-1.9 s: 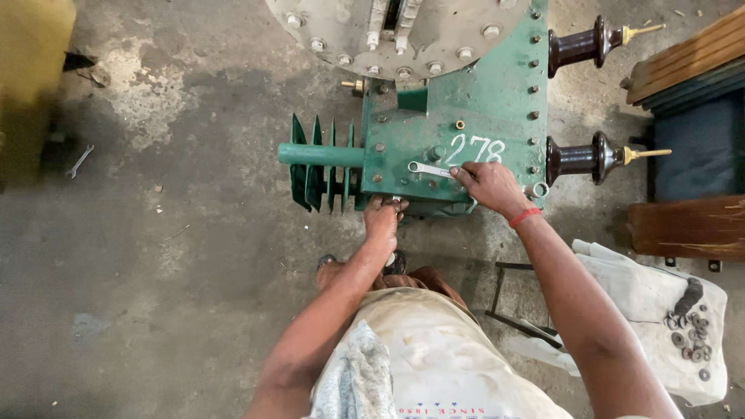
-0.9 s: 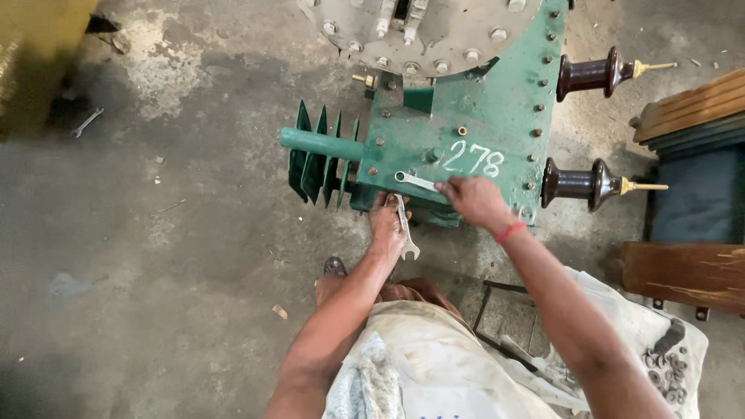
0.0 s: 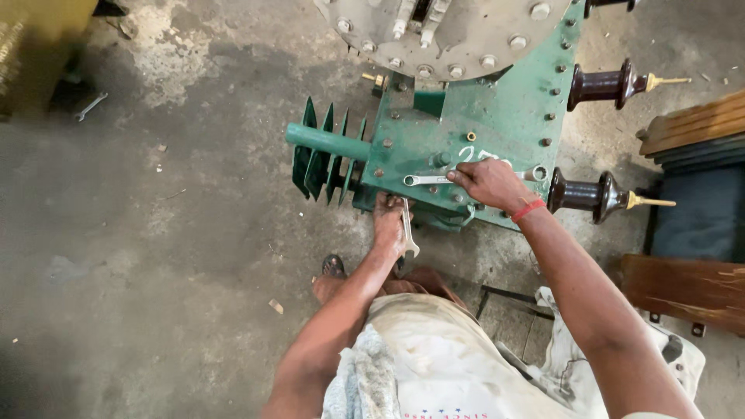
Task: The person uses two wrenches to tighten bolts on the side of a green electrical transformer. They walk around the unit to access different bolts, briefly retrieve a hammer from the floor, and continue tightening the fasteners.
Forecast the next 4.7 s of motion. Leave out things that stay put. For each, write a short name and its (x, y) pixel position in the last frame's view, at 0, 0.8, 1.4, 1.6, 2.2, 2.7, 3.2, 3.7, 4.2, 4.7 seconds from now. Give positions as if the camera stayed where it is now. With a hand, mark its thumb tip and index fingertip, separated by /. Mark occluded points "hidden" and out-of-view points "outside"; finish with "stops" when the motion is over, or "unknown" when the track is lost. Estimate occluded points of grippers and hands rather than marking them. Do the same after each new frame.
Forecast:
long silver ring wrench: (449, 178) (444, 196) (428, 221) (445, 184) (450, 186) (443, 212) (453, 219) (467, 206) (467, 221) (477, 180)
short silver open-end wrench: (407, 226) (406, 228) (408, 237) (411, 241) (407, 232) (404, 237) (410, 236) (404, 244) (417, 232) (408, 232)
left hand: (405, 209)/(395, 197) (405, 202)/(395, 190) (405, 190)/(398, 183) (402, 191)/(394, 185) (400, 186)/(396, 184) (401, 185)/(401, 188) (404, 181)/(402, 184) (401, 185)/(397, 185) (407, 184)/(402, 183) (406, 175)/(400, 170)
right hand: (449, 179)/(457, 181) (447, 195)/(458, 205) (433, 229)/(436, 236) (446, 184)/(461, 185) (457, 187)/(465, 188) (449, 217)/(457, 222) (462, 218)/(468, 226) (475, 203)/(488, 202) (467, 227)/(497, 245) (492, 189)/(513, 181)

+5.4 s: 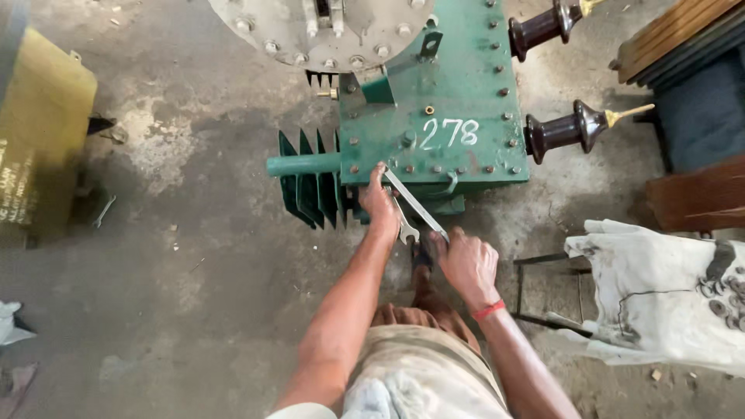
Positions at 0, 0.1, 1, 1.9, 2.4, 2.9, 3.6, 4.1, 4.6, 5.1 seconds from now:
long silver ring wrench: (426, 216) (418, 214) (441, 166) (453, 179) (443, 173) (440, 180) (416, 216) (434, 161) (436, 183) (429, 201)
left hand: (372, 160)/(368, 162) (370, 166)/(367, 165) (378, 172)/(371, 173) (388, 202)/(391, 200) (388, 199)/(388, 195) (396, 201)/(394, 192) (394, 199)/(389, 188) (393, 203)/(393, 195) (395, 202)/(395, 194) (399, 197)/(395, 187)
right hand: (432, 226)/(453, 235) (429, 235)/(452, 241) (444, 185)/(482, 184) (463, 176)/(476, 184) (447, 171)/(458, 173) (452, 178)/(464, 191) (426, 221)/(423, 227) (436, 155)/(446, 156) (441, 183)/(450, 192) (432, 196)/(440, 203)

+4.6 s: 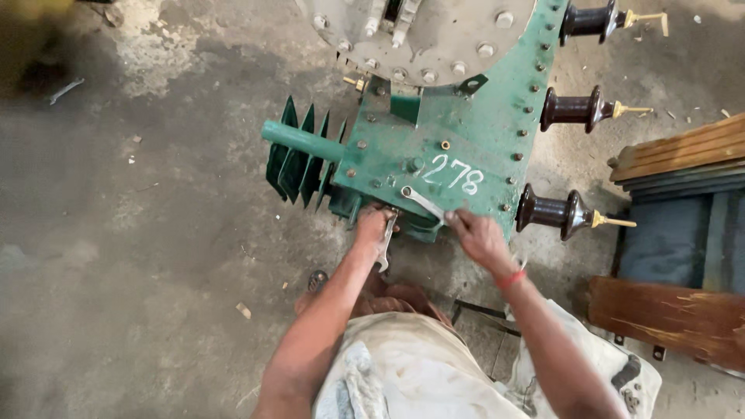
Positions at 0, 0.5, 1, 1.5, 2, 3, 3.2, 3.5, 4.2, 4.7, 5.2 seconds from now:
long silver ring wrench: (440, 213) (426, 227) (443, 182) (430, 214) (426, 230) (431, 219) (447, 190) (423, 229) (429, 237) (441, 178) (442, 220)
short silver open-end wrench: (388, 237) (391, 243) (385, 235) (390, 237) (393, 240) (388, 238) (390, 239) (390, 255) (397, 255) (388, 258) (387, 248)
left hand: (390, 211)/(392, 204) (395, 209)/(395, 197) (393, 209)/(395, 196) (394, 210)/(392, 199) (395, 210)/(393, 198) (391, 208)/(390, 195) (395, 201)/(390, 202) (399, 188)/(388, 200) stops
right hand: (445, 216)/(449, 227) (431, 223)/(435, 232) (451, 176)/(460, 180) (437, 225)/(435, 231) (424, 228)/(424, 240) (434, 221)/(432, 239) (456, 185)/(467, 191) (425, 229)/(423, 234) (430, 235)/(426, 237) (452, 171)/(465, 169) (445, 223)/(450, 231)

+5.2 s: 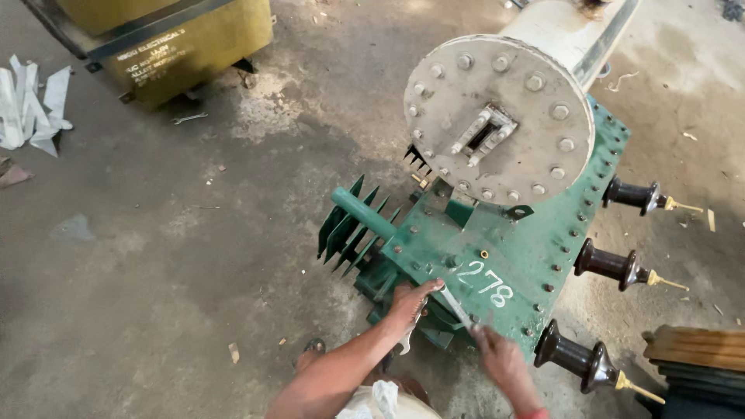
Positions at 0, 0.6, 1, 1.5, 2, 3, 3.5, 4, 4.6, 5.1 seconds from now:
long silver ring wrench: (468, 324) (441, 330) (479, 287) (463, 319) (442, 320) (472, 287) (438, 327) (474, 284) (468, 298) (432, 325)
short silver open-end wrench: (410, 332) (409, 338) (407, 345) (410, 323) (409, 329) (404, 322) (406, 326) (404, 328) (410, 315) (406, 319)
right hand: (471, 326)/(473, 338) (445, 352)/(439, 358) (491, 291)/(506, 297) (466, 323)/(471, 323) (460, 323)/(478, 314) (478, 295)/(488, 307) (441, 331)/(448, 326) (485, 289)/(497, 294) (476, 307)/(486, 324) (436, 341)/(437, 341)

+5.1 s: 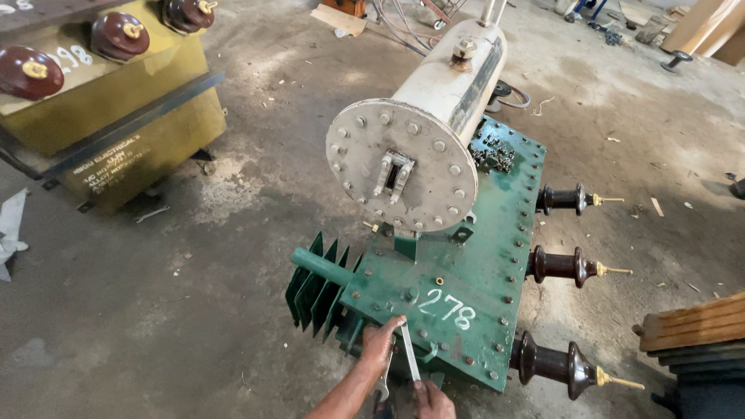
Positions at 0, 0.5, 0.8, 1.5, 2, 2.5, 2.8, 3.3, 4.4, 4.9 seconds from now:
long silver ring wrench: (414, 370) (445, 330) (425, 368) (427, 369) (443, 331) (447, 322) (408, 375) (446, 340) (451, 326) (453, 340)
short silver open-end wrench: (385, 370) (385, 375) (386, 374) (386, 373) (383, 380) (393, 370) (393, 368) (392, 369) hidden (386, 387)
right hand: (421, 387)/(424, 386) (442, 336)/(448, 348) (431, 376)/(438, 381) (434, 370)/(436, 372) (448, 329)/(462, 333) (453, 325)/(473, 328) (416, 394)/(414, 398) (455, 345)/(464, 352) (451, 314)/(463, 311) (467, 346)/(486, 359)

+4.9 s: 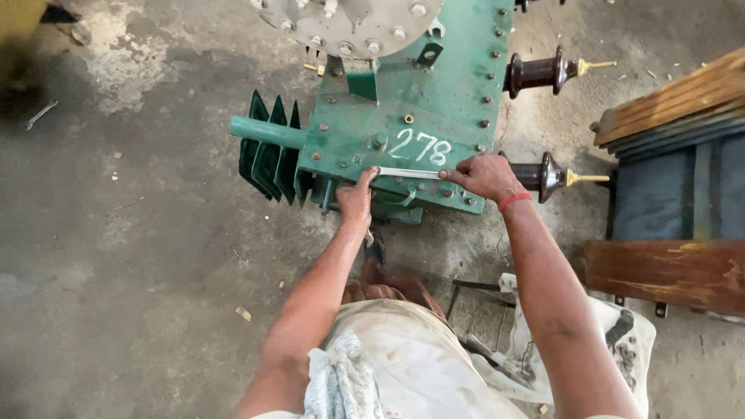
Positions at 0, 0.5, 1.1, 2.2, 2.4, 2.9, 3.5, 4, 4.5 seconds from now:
long silver ring wrench: (431, 175) (432, 187) (429, 213) (433, 213) (427, 222) (523, 214) (538, 151) (512, 169) (433, 235)
short silver open-end wrench: (369, 233) (368, 227) (367, 222) (410, 191) (352, 206) (337, 243) (291, 233) (289, 253) (334, 238)
left hand: (375, 168)/(370, 167) (359, 168)/(368, 183) (384, 229)/(380, 238) (413, 195)/(405, 206) (360, 215)/(354, 222) (344, 245)/(339, 250) (300, 241)/(298, 246) (301, 248)/(300, 253) (340, 225)/(342, 243)
right hand: (446, 178)/(466, 186) (441, 201)/(458, 199) (426, 229)/(422, 246) (421, 226)/(418, 235) (411, 239)/(409, 247) (494, 228)/(484, 244) (509, 187)/(501, 201) (492, 190)/(485, 198) (429, 230)/(431, 247)

